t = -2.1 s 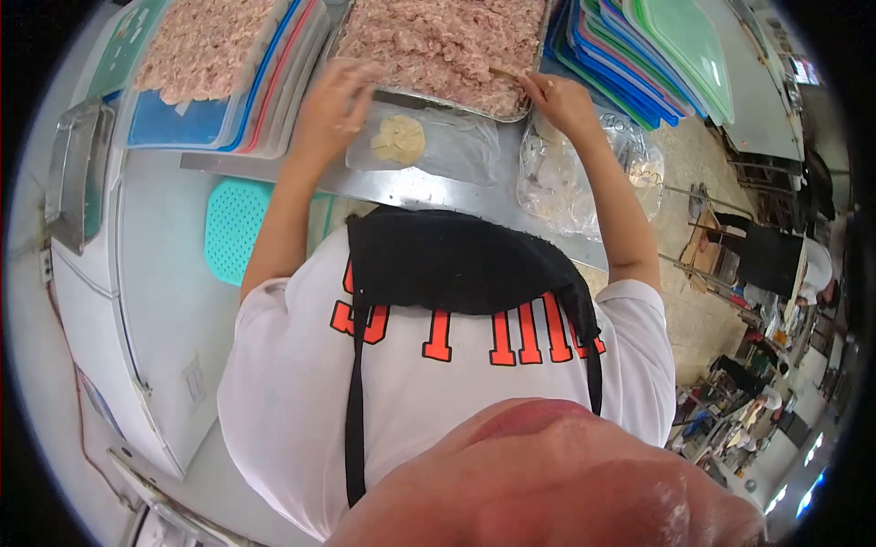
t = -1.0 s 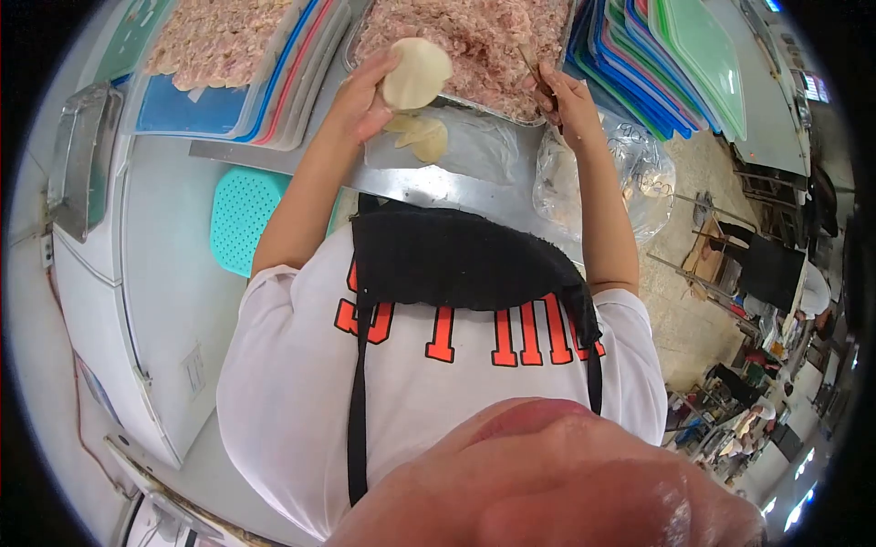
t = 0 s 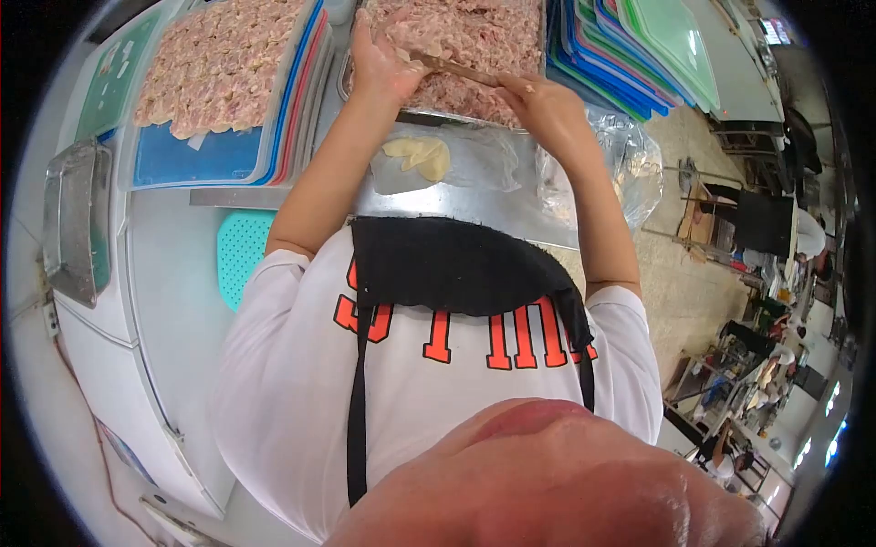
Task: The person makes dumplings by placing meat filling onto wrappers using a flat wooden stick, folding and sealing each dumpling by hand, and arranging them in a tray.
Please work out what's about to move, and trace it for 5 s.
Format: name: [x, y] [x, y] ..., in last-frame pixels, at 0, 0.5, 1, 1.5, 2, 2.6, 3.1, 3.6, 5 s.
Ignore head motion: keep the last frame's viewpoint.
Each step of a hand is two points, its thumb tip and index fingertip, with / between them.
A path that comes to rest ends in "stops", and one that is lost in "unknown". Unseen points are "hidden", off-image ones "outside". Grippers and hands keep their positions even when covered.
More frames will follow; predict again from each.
flat wooden stick: [463, 71] [503, 47] [537, 56] [500, 72] [514, 63] [509, 63] [513, 66] [522, 116] [485, 69]
round dumpling wrapper: [400, 49] [430, 39] [461, 35] [477, 57] [453, 48] [456, 42] [447, 36] [426, 48] [430, 49]
left hand: [362, 5]/[411, 3] [375, 3]/outside [433, 3]/[448, 3] [485, 68]/[480, 37] [466, 59]/[445, 39] [472, 62]/[456, 34] [464, 58]/[448, 31] [449, 59]/[425, 41] [451, 69]/[444, 45]
right hand: [503, 86]/[503, 74] [534, 79]/[537, 74] [565, 71]/[552, 63] [541, 95]/[530, 79] [546, 81]/[546, 71] [543, 81]/[529, 90] [555, 74]/[546, 68] [542, 122]/[550, 136] [514, 89]/[515, 79]

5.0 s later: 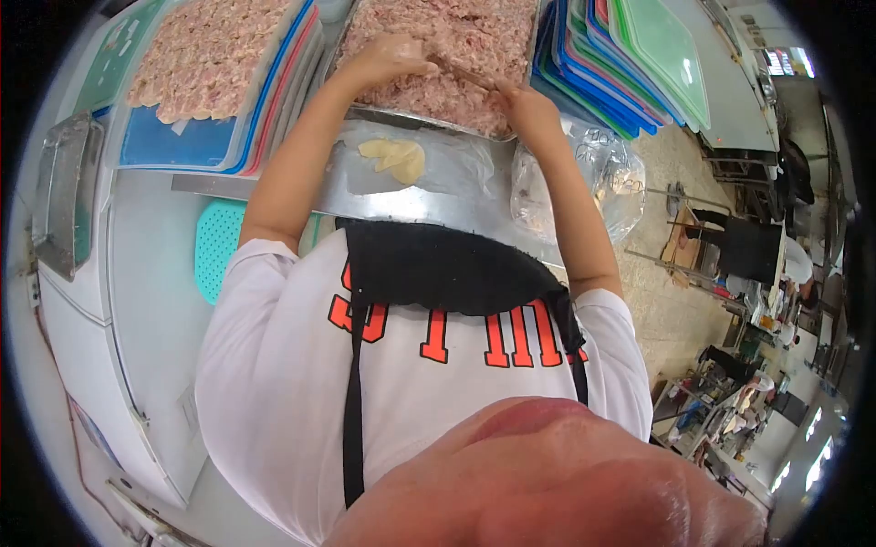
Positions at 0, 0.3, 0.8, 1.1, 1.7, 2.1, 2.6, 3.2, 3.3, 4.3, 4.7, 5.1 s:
flat wooden stick: [465, 74] [492, 70] [498, 59] [457, 73] [442, 84] [426, 88] [462, 67] [507, 71] [511, 87] [437, 102] [451, 87] [473, 67]
round dumpling wrapper: [409, 51] [425, 48] [429, 48] [398, 53] [129, 116] [153, 111] hidden hidden hidden hidden hidden hidden
round dumpling wrapper: hidden hidden hidden hidden hidden hidden hidden [411, 161] [410, 161] [381, 138] [392, 126] [378, 129]
left hand: [430, 72]/[427, 48] [450, 61]/[456, 16] [460, 70]/[445, 36] [425, 80]/[419, 45] [138, 115]/[119, 89] [160, 122]/[140, 80] [155, 111]/[153, 78] [404, 161]/[410, 153] [408, 162]/[412, 152] [373, 131]/[372, 119] [383, 90]/[402, 90] [392, 104]/[397, 105]
right hand: [493, 96]/[495, 86] [532, 96]/[523, 87] [550, 88]/[549, 78] [515, 108]/[512, 88] [467, 132]/[456, 126] [452, 140]/[443, 131] [492, 107]/[482, 105] [529, 81]/[542, 92] [530, 95]/[544, 106] [444, 101]/[458, 102] [459, 87]/[461, 96] [478, 70]/[479, 75]

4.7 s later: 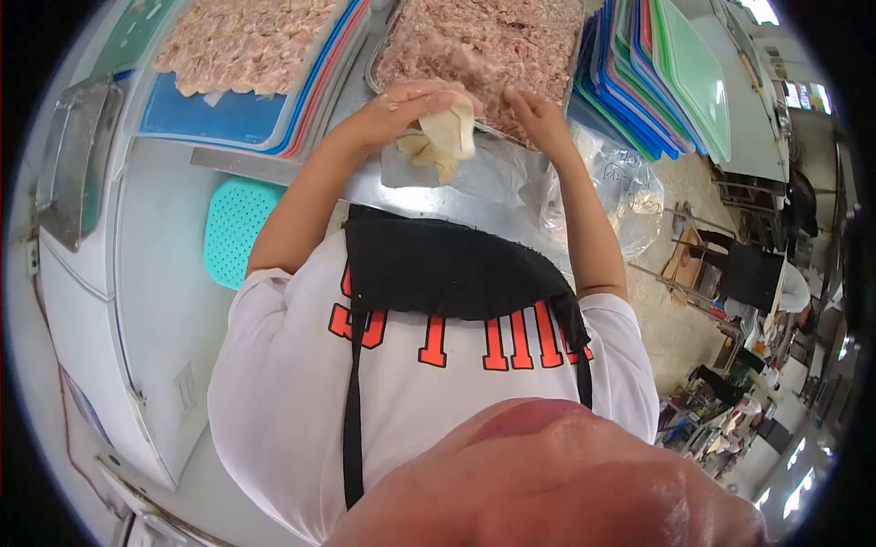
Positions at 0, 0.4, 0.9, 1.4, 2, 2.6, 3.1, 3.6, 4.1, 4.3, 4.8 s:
flat wooden stick: [498, 93] [522, 77] [498, 61] [514, 58] [514, 83] [537, 83] [498, 71] [565, 55] [571, 87] [565, 80] [529, 61]
round dumpling wrapper: [449, 127] [427, 127] [419, 71] [436, 36] [465, 52] [478, 38] [475, 47] [474, 26] [524, 34] [524, 47] [471, 44]
left hand: [446, 91]/[460, 93] [446, 104]/[447, 105] [402, 47]/[420, 41] [386, 15]/[426, 8] [437, 5]/[468, 16] [488, 46]/[496, 10] outside/[497, 7] [464, 12]/[471, 2] [521, 53]/[524, 15] [535, 53]/[539, 7] [495, 65]/[484, 44]
right hand: [507, 95]/[505, 103] [529, 82]/[526, 85] [509, 66]/[498, 79] [544, 93]/[549, 84] [550, 111]/[553, 101] [568, 99]/[551, 101] [536, 106]/[537, 94] [587, 92]/[570, 95] [590, 107]/[568, 112] [597, 117]/[584, 107] [566, 92]/[568, 82]

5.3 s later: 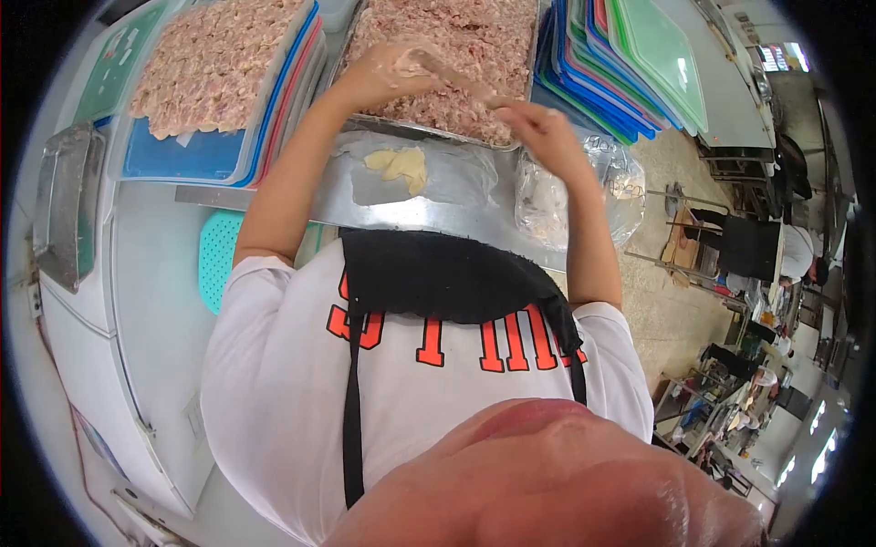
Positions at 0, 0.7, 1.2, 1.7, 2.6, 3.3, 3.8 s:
flat wooden stick: [456, 78] [508, 82] [482, 95] [471, 92] [474, 101] [494, 68] [473, 115]
round dumpling wrapper: [412, 63] [439, 73] [429, 80] [314, 68] [147, 119] hidden hidden
left hand: [429, 73]/[425, 40] [460, 93]/[460, 47] [450, 100]/[448, 67] [335, 98]/[329, 49] [152, 119]/[129, 91] [399, 165]/[408, 140] [409, 165]/[409, 153]
right hand: [498, 109]/[496, 98] [547, 108]/[545, 97] [533, 115]/[530, 102] [504, 131]/[500, 119] [479, 148]/[472, 138] [516, 72]/[521, 76] [491, 114]/[501, 115]

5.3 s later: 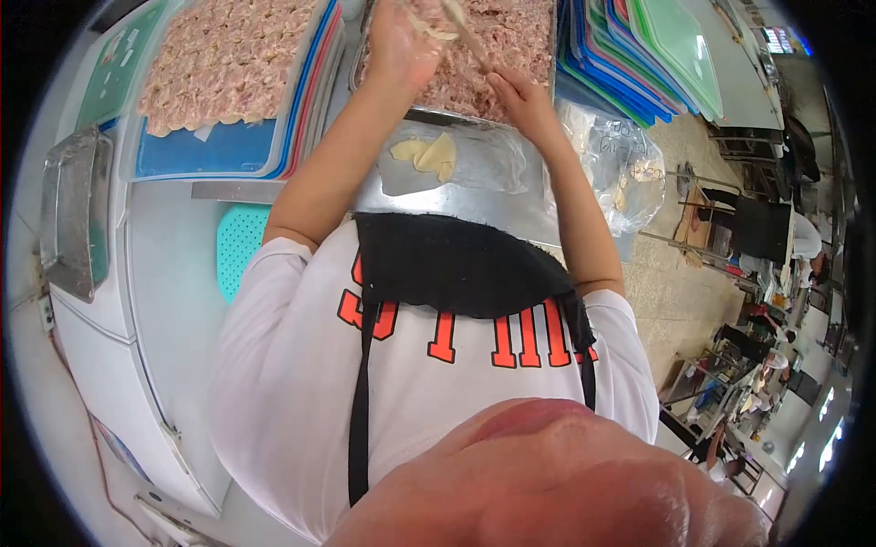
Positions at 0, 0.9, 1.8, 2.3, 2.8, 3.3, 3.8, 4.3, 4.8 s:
flat wooden stick: [468, 37] [501, 69] [543, 79] [508, 54] [524, 69] [521, 59] [411, 63] [434, 92] [515, 66]
round dumpling wrapper: [431, 19] [435, 52] [479, 47] [455, 50] [482, 56] [434, 53] [382, 143] [376, 120] [445, 53]
left hand: outside [410, 18]/[435, 14] [501, 69]/[506, 26] [486, 70]/[464, 47] [504, 78]/[508, 37] [456, 70]/[441, 35] [404, 153]/[391, 138] [399, 129]/[383, 109] [464, 72]/[460, 49]
right hand: [493, 73]/[490, 68] [532, 92]/[533, 87] [577, 97]/[561, 98] [549, 87]/[544, 73] [565, 99]/[553, 85] [552, 78]/[545, 68] [444, 66]/[453, 65] [459, 92]/[461, 96] [557, 86]/[554, 71]

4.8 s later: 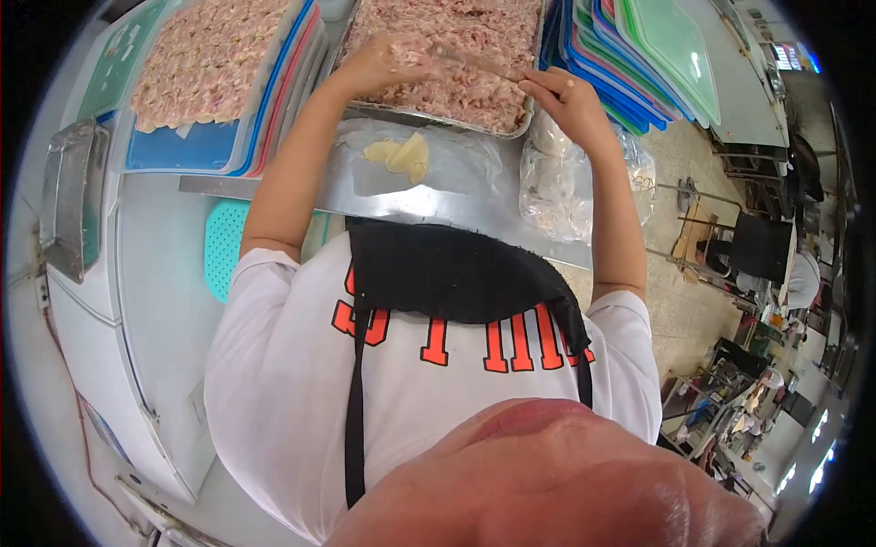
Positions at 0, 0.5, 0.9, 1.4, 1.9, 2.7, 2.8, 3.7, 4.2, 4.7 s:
flat wooden stick: [482, 63] [460, 63] [500, 45] [468, 67] [503, 53] [471, 92] [463, 90] [475, 97] [505, 79] [493, 78]
round dumpling wrapper: [411, 52] [424, 50] [430, 62] [436, 57] [423, 59] [126, 127] [133, 122] hidden hidden hidden
left hand: [429, 71]/[429, 48] [448, 58]/[437, 32] [429, 79]/[442, 48] [464, 75]/[457, 37] [452, 81]/[446, 41] [130, 128]/[115, 115] [136, 121]/[122, 107] [133, 120]/[125, 102] [206, 105]/[197, 74] [411, 159]/[413, 148]
right hand: [525, 83]/[525, 68] [500, 85]/[497, 73] [535, 75]/[534, 62] [512, 94]/[505, 82] [553, 90]/[550, 73] [478, 144]/[470, 131] [473, 146]/[465, 133] [482, 145]/[472, 134] [538, 100]/[540, 98] [514, 79]/[523, 83]

